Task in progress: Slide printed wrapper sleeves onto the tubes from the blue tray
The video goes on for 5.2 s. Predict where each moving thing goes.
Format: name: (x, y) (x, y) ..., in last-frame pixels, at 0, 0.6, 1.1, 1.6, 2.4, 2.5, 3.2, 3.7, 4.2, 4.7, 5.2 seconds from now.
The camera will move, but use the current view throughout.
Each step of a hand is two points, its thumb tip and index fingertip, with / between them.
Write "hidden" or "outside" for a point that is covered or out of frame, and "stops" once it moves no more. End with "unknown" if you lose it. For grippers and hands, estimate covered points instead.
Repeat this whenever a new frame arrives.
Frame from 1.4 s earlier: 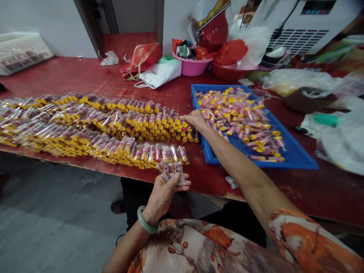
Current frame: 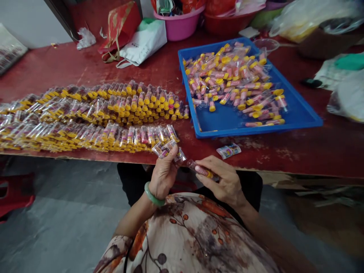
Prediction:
pink tube with yellow cap: (202, 171) (192, 173) (193, 172) (186, 163) (186, 168) (187, 167) (188, 165) (187, 161) (184, 161) (175, 156) (170, 132)
bunch of printed wrapper sleeves: (167, 151) (164, 155) (167, 155) (167, 156) (167, 159) (169, 160) (172, 162) (171, 160) (170, 160) (166, 160) (153, 155)
left hand: (178, 145)/(175, 145) (175, 150)/(172, 149) (177, 151)/(177, 152) (186, 161)/(187, 157) (183, 168)/(189, 159) (185, 170)/(191, 160) (189, 174)/(195, 164) (183, 166)/(195, 164) (186, 168)/(192, 169) (179, 167)/(190, 172) (162, 154)/(173, 158)
right hand: (198, 173)/(194, 166) (194, 176)/(187, 169) (190, 174)/(189, 166) (185, 172)/(191, 161) (197, 178)/(189, 171) (199, 176)/(193, 171) (198, 175)/(193, 176) (199, 172)/(194, 172) (195, 173)/(192, 170) (175, 161)/(177, 149) (168, 130)/(171, 126)

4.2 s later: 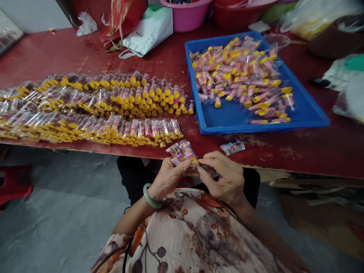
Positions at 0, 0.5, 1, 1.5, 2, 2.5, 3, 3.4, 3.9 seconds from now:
pink tube with yellow cap: (189, 155) (181, 150) (174, 126) (179, 127) stops
pink tube with yellow cap: (217, 101) (217, 101) (217, 101) (217, 101) (217, 101) (223, 96) (204, 151) (199, 157) (195, 153)
bunch of printed wrapper sleeves: (176, 153) (172, 154) (157, 148) (176, 153) (182, 152) (176, 145) (185, 141) (183, 144) (192, 147)
left hand: (192, 161)/(197, 163) (185, 161)/(196, 166) (168, 147)/(178, 152) (186, 157)/(192, 162) (188, 151)/(187, 150) (182, 141)/(178, 144) (183, 134)/(181, 137) (183, 138)/(183, 143) (195, 148)/(193, 151)
right hand: (201, 167)/(198, 164) (181, 154)/(182, 143) (172, 123)/(176, 120) (177, 148)/(175, 142) (218, 103)/(217, 103) (221, 98)/(224, 95) (215, 157)/(212, 146) (205, 164)/(206, 152) (196, 165)/(202, 153)

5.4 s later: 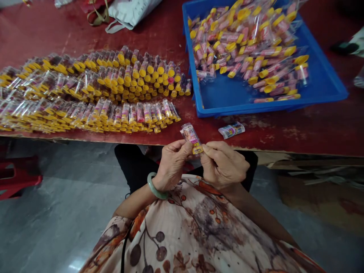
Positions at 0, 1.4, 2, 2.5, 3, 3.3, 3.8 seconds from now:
pink tube with yellow cap: (193, 141) (189, 136) (187, 128) (168, 107) hidden hidden hidden
bunch of printed wrapper sleeves: (191, 137) (188, 133) (187, 127) (168, 105) hidden hidden hidden
left hand: (194, 142)/(195, 150) (187, 136)/(190, 145) (191, 138)/(192, 132) (171, 107)/(168, 103) (177, 120)/(169, 106) (172, 131)/(171, 110) (172, 128)/(171, 106)
right hand: (203, 151)/(199, 150) (197, 147)/(196, 147) (190, 132)/(193, 126) (176, 99)/(177, 92) (172, 108)/(173, 107) (175, 112)/(174, 113) (174, 119)/(178, 114)

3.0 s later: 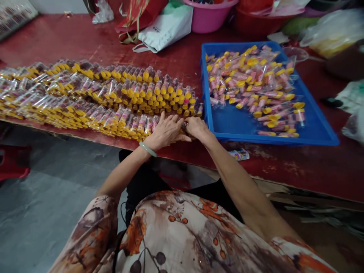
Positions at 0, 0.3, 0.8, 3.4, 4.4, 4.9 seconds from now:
stack of printed wrapper sleeves: (239, 155) (239, 155) (239, 155) (258, 156) (259, 164) (267, 168)
left hand: (190, 137)/(183, 123) (182, 146)/(185, 126) (184, 143)/(185, 123) unknown
right hand: (184, 124)/(184, 123) (187, 129)/(185, 129) (186, 135)/(190, 131) (253, 164)/(256, 154) (264, 183)/(249, 177) (272, 192)/(253, 184)

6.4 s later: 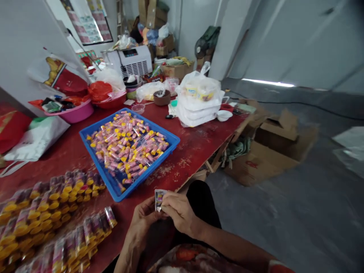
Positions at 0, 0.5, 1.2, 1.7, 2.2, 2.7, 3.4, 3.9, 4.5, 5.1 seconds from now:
pink tube with yellow cap: hidden hidden hidden hidden hidden hidden hidden hidden (149, 156) (160, 204)
stack of printed wrapper sleeves: (161, 200) (171, 204) (177, 201) (184, 166) (185, 157) stops
small bunch of printed wrapper sleeves: hidden hidden hidden hidden (208, 198) (186, 209) (133, 219) (122, 225) (123, 214) (134, 207)
left hand: (167, 211)/(167, 197) (173, 209)/(172, 203) (173, 203)/(180, 198) (181, 172)/(183, 169) (181, 161)/(181, 158) (181, 204)/(194, 208) (131, 217)/(139, 211) (127, 212)/(134, 214) (127, 205)/(132, 204) (138, 198)/(140, 196)
right hand: (164, 204)/(166, 216) (174, 213)/(175, 222) (187, 212)/(191, 223) unknown

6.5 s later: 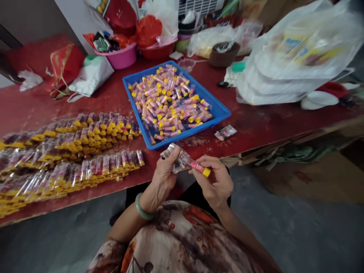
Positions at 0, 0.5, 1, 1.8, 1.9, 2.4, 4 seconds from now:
pink tube with yellow cap: (197, 167) (192, 162) (191, 160) (190, 165) (190, 165) (188, 167) (139, 158)
small bunch of printed wrapper sleeves: (176, 158) (175, 157) (180, 166) (179, 173) (179, 174) (178, 176) (132, 202)
left hand: (181, 147)/(176, 150) (181, 147)/(178, 150) (192, 164)/(192, 161) (193, 171)/(193, 168) (193, 172)/(193, 168) (191, 175)/(192, 169) (130, 191)/(136, 188)
right hand: (195, 170)/(201, 165) (195, 174)/(195, 162) (192, 172)/(200, 162) (197, 174)/(193, 170) (197, 175)/(193, 171) (195, 180)/(190, 174) (135, 159)/(139, 152)

